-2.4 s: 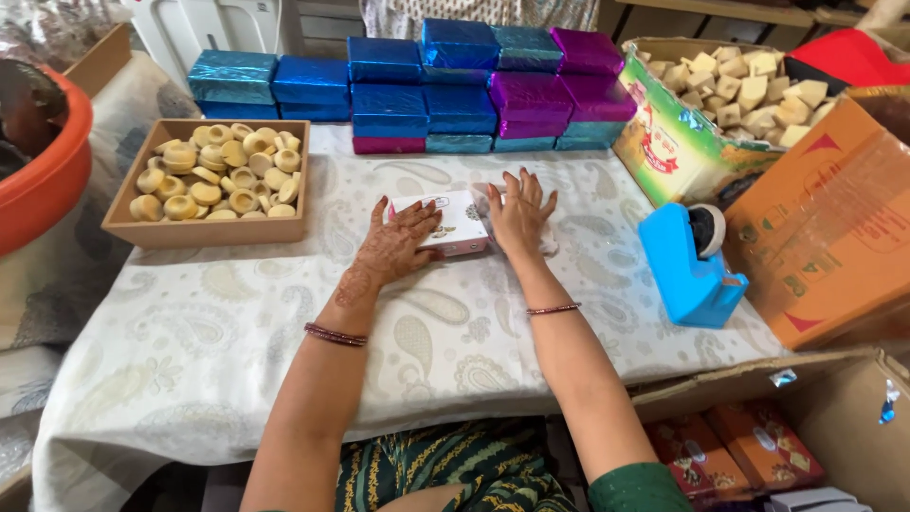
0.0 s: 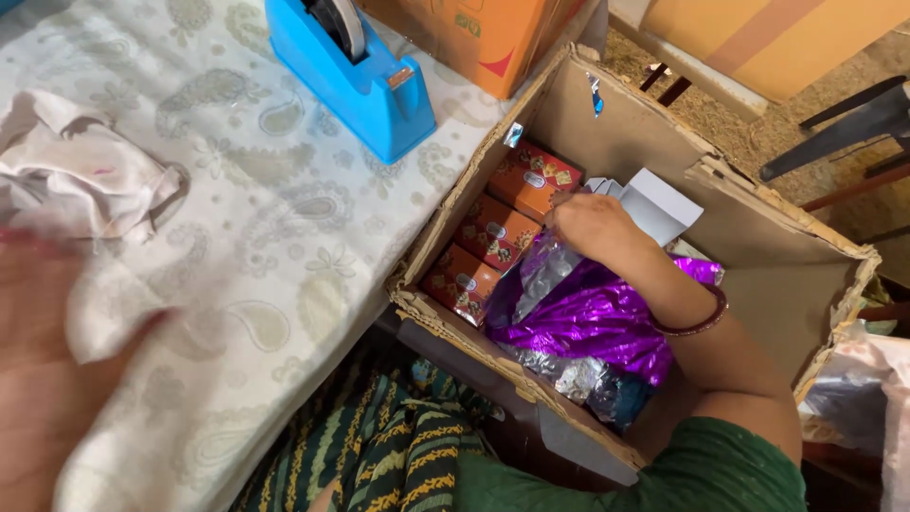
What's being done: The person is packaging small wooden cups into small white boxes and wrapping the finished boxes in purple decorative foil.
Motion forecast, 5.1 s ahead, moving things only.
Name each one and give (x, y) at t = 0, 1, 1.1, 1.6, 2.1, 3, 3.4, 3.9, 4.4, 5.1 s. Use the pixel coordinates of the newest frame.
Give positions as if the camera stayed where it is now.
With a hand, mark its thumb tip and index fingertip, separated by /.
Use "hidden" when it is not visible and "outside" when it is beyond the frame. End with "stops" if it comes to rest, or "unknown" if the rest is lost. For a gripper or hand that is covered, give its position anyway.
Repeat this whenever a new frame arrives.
purple foil sheet with silver backing: (547, 292) (523, 301) (524, 301) (523, 314) (532, 321) (530, 319) (540, 309) (484, 265) (348, 280) (121, 388)
crumpled purple foil sheet: (614, 316) (628, 288) (635, 292) (593, 333) (609, 326) (594, 325) (585, 334) (585, 334) (585, 334) hidden
right hand: (561, 230)/(553, 230) (566, 317)/(552, 303) (572, 316)/(571, 316) (568, 336)/(560, 336) (585, 330)/(586, 321) (576, 273)/(570, 270) (562, 268)/(551, 244) (550, 296)/(549, 292) (446, 244)/(447, 179) (133, 346)/(120, 326)

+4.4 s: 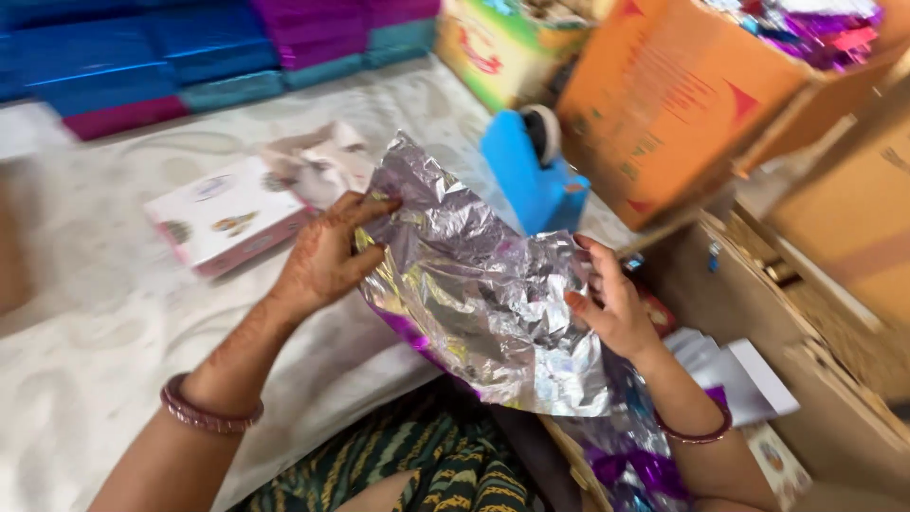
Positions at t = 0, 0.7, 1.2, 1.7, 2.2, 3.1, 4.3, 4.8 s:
small white and pink printed box: (230, 216) (230, 216) (230, 216) (251, 186) (279, 147) (223, 217) (218, 219) (218, 235)
purple foil sheet with silver backing: (483, 299) (270, 336) (265, 322) (274, 318) (262, 294) (266, 263) (241, 264) (240, 264)
left hand: (383, 251)/(396, 203) (181, 241)/(190, 215) (146, 232)/(150, 214) (192, 254)/(162, 270) (271, 257)/(224, 211) (105, 155)/(145, 146) (213, 250)/(143, 195) (180, 228)/(147, 198)
right hand: (567, 294)/(581, 241) (303, 302)/(295, 285) (314, 274)/(311, 244) (280, 226)/(265, 159) (297, 174)/(306, 139) (273, 235)/(244, 204) (258, 243)/(249, 201) (239, 236)/(228, 196)

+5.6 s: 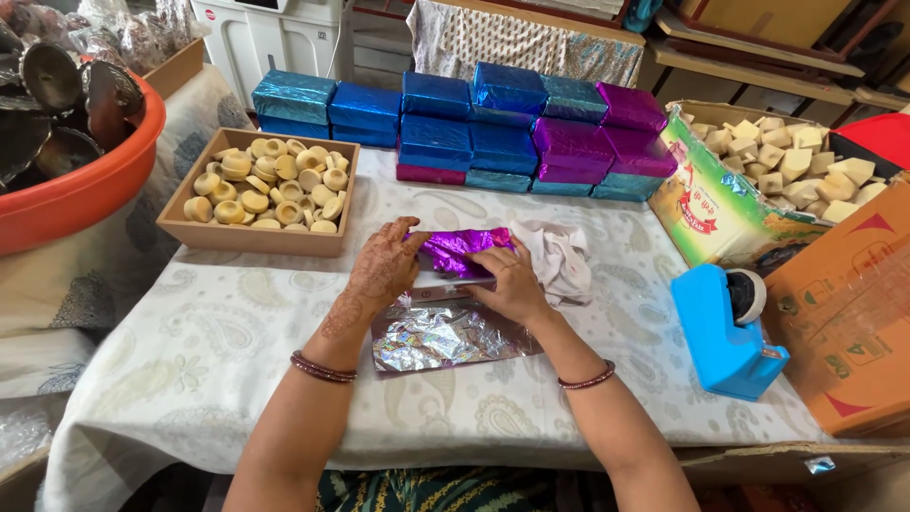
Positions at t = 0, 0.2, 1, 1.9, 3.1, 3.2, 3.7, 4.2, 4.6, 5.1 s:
purple foil sheet with silver backing: (449, 299) (450, 299) (449, 298) (448, 301) (449, 303) (449, 303) (452, 302) (454, 292) (453, 286) (452, 275)
left hand: (416, 258)/(424, 239) (404, 254)/(416, 237) (446, 294)/(451, 281) (440, 289)/(440, 280) (439, 284)/(441, 274) (441, 289)/(442, 278) (444, 296)/(447, 290) (447, 291)/(448, 285) (472, 317)/(448, 293) (443, 295)/(445, 291)
right hand: (464, 291)/(471, 254) (466, 289)/(469, 265) (472, 290)/(470, 275) (468, 294)/(460, 283) (470, 290)/(466, 281) (477, 293)/(473, 281) (485, 293)/(483, 286) (472, 348)/(469, 334) (479, 337)/(478, 325) (472, 325)/(465, 267)

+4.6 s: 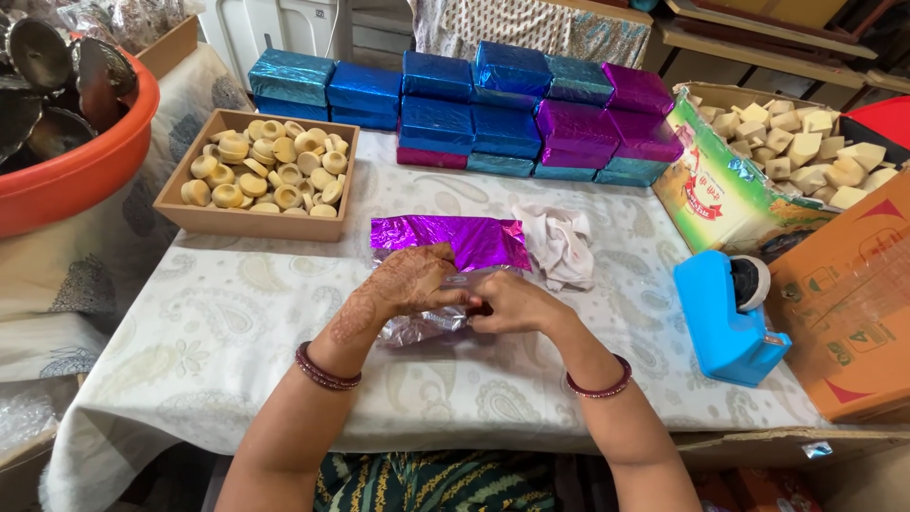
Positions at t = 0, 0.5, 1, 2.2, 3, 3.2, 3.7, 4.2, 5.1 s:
purple foil sheet with silver backing: (452, 270) (451, 259) (454, 257) (463, 268) (458, 279) (472, 283) (469, 285) (468, 281) (464, 278)
left hand: (472, 302)/(447, 277) (442, 280)/(444, 275) (434, 268)/(447, 262) (504, 222)/(493, 215) (465, 244)/(472, 221) (467, 253)/(461, 220) (459, 253)/(413, 195) (448, 250)/(433, 242) (443, 249)/(440, 239)
right hand: (479, 322)/(478, 310) (472, 310)/(465, 251) (490, 281)/(486, 274) (517, 212)/(517, 205) (481, 264)/(499, 202) (489, 259)/(483, 204) (492, 251)/(482, 204) (484, 267)/(499, 224) (484, 253)/(485, 239)

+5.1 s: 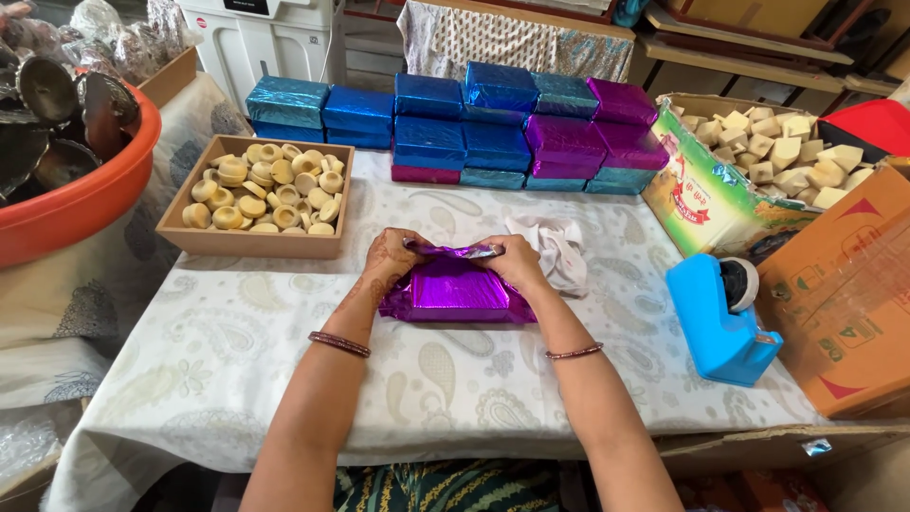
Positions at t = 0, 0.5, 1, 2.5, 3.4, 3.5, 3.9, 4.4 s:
left hand: (432, 260)/(430, 250) (433, 256)/(429, 252) (424, 255)/(431, 249) (385, 253)/(392, 247) (440, 313)/(452, 263) (445, 307)/(455, 258) (449, 300)/(448, 266) (449, 301)/(453, 268)
right hand: (473, 263)/(474, 248) (464, 268)/(465, 230) (461, 277)/(457, 269) (456, 277)/(460, 270) (457, 276)/(459, 269) (463, 269)/(461, 264) (475, 263)/(466, 265) (482, 276)/(469, 276)

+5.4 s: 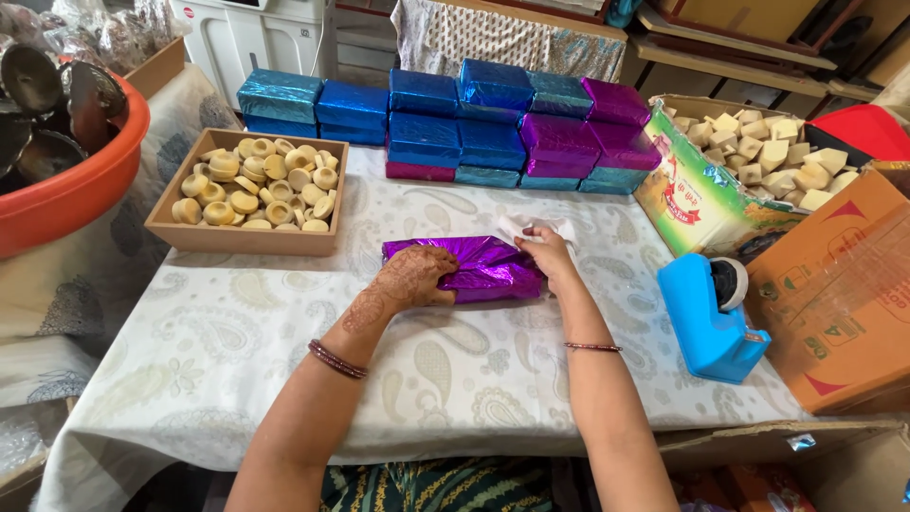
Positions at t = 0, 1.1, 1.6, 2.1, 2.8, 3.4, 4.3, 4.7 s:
piece of clear tape: hidden hidden hidden hidden (761, 317) (760, 335) (598, 277) (482, 241)
right hand: (515, 236)/(521, 234) (523, 247)/(508, 235) (535, 241)/(528, 234) (750, 291)/(766, 303) (767, 322)/(759, 321) (770, 346)/(791, 323) (597, 281)/(611, 265) (477, 244)/(480, 231)

